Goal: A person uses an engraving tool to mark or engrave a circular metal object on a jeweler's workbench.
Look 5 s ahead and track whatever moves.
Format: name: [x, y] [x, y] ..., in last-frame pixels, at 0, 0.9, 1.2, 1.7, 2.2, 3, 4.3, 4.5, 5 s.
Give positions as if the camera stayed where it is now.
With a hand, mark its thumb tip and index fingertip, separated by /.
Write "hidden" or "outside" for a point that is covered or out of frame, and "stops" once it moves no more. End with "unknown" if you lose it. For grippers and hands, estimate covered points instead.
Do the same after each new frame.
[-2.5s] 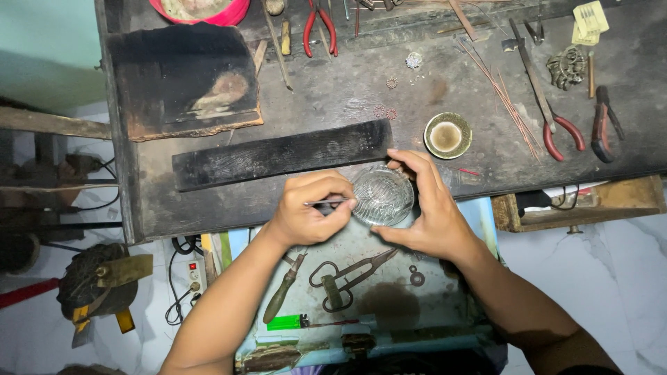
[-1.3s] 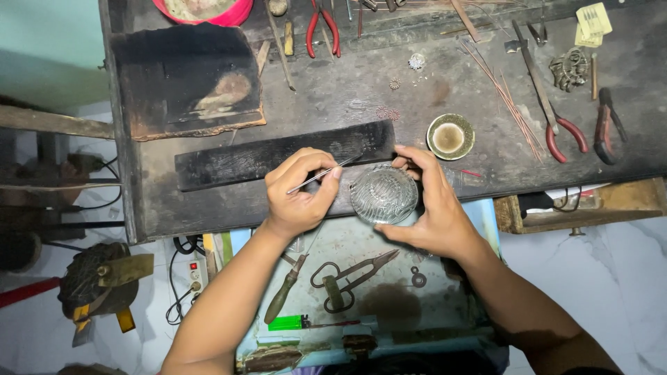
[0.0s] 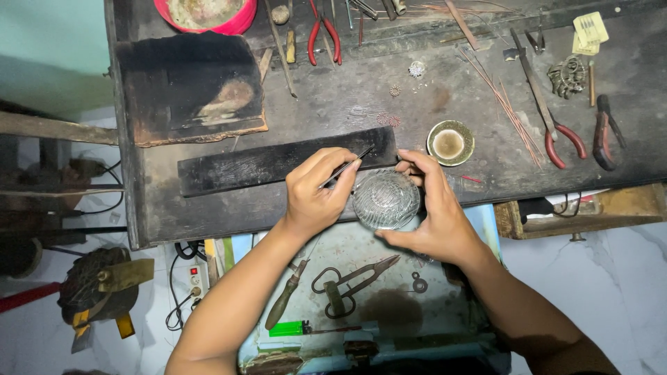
metal tweezers: [347, 167] [348, 166] [347, 166] [330, 210] [349, 216] [348, 217] [341, 168] stops
left hand: [355, 159]/[356, 158] [356, 159]/[355, 156] [356, 159]/[356, 156] [361, 200]/[354, 206] [369, 210]/[368, 215] [369, 210]/[369, 214] [351, 160]/[351, 158] stops

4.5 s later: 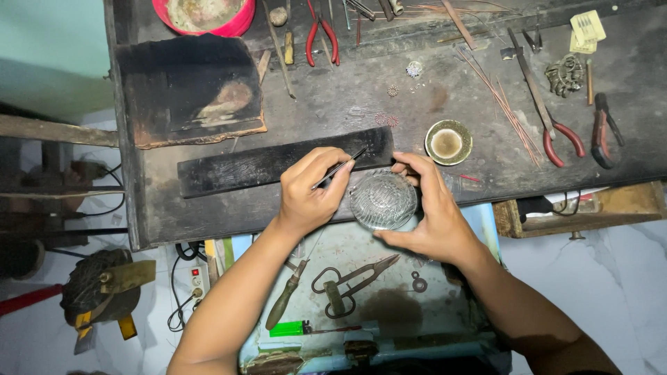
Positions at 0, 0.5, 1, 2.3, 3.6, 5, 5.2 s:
metal tweezers: [340, 168] [338, 167] [338, 167] [345, 215] [330, 169] stops
left hand: [349, 160]/[349, 159] [347, 159]/[347, 158] [348, 158]/[348, 157] [364, 210]/[364, 214] [340, 161]/[340, 162] stops

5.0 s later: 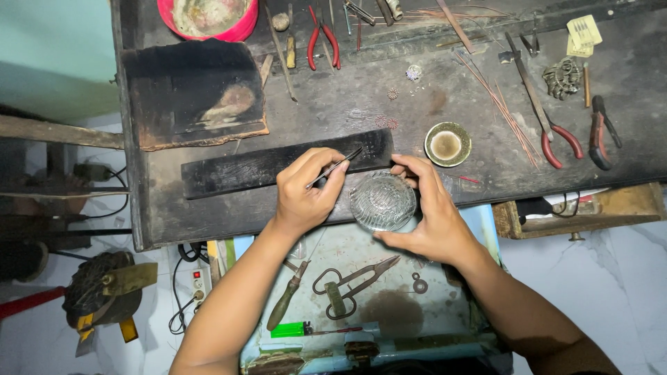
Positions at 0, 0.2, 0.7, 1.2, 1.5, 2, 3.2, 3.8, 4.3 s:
metal tweezers: [335, 168] [333, 168] [328, 207] [339, 214] [343, 217] [346, 218] [340, 168] stops
left hand: [344, 160]/[344, 159] [342, 159]/[341, 159] [353, 195]/[347, 198] [361, 210]/[357, 212] [365, 211]/[363, 214] [366, 212]/[365, 216] [347, 159]/[349, 160] stops

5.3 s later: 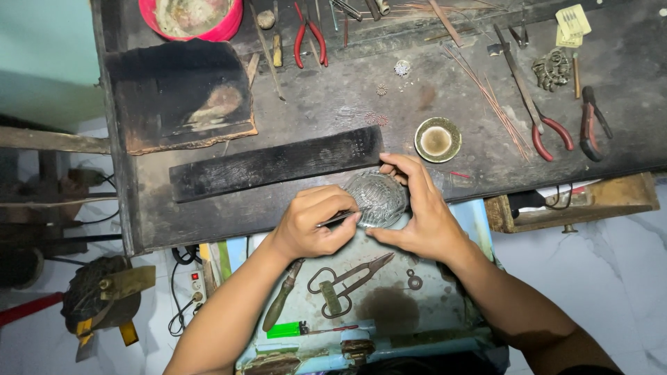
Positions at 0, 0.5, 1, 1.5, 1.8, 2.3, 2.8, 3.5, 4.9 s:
metal tweezers: [340, 218] [340, 218] [339, 216] [339, 214] [311, 194] [329, 165] [329, 165] [315, 171] [300, 176]
round patterned glass bowl: [375, 200] [375, 200] [376, 199] [375, 200] [375, 199] [375, 199] [374, 200] [374, 200] [390, 224]
left hand: [358, 211]/[358, 214] [358, 211]/[359, 214] [359, 210]/[359, 213] [358, 208]/[358, 212] [337, 182]/[337, 185] [336, 159]/[335, 158] [337, 159]/[337, 156] [327, 162]/[326, 162] [314, 163]/[310, 166]
right hand: [368, 230]/[382, 155] [368, 230]/[382, 156] [368, 230]/[382, 156] [367, 230]/[382, 155] [368, 231]/[385, 153] [369, 230]/[385, 153] [368, 231]/[384, 154] [367, 231]/[385, 154] [379, 263]/[454, 190]

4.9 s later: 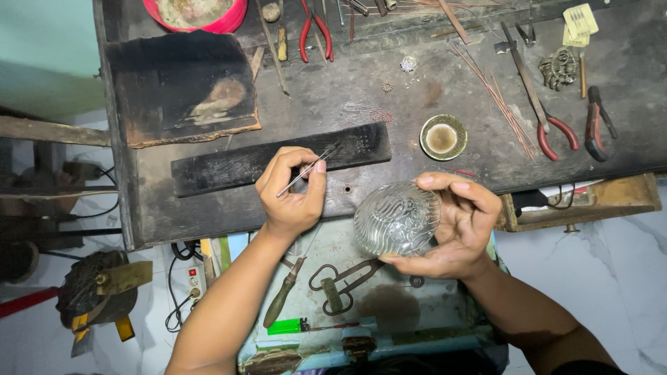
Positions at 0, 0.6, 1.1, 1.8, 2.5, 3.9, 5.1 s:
metal tweezers: [305, 172] [306, 171] [305, 169] [306, 179] [307, 173] [304, 183] [263, 245]
round patterned glass bowl: [396, 221] [393, 220] [381, 217] [371, 259] [371, 218] [368, 248] [368, 248]
left hand: [320, 158]/[316, 161] [321, 158]/[317, 162] [318, 158]/[315, 161] [317, 165]/[317, 167] [319, 159]/[316, 166] [320, 171]/[319, 176] [281, 231]/[278, 233]
right hand: [384, 260]/[462, 187] [380, 265]/[455, 181] [370, 254]/[436, 181] [362, 288]/[373, 226] [368, 239]/[376, 218] [440, 203]/[440, 192] [496, 99]/[505, 87]

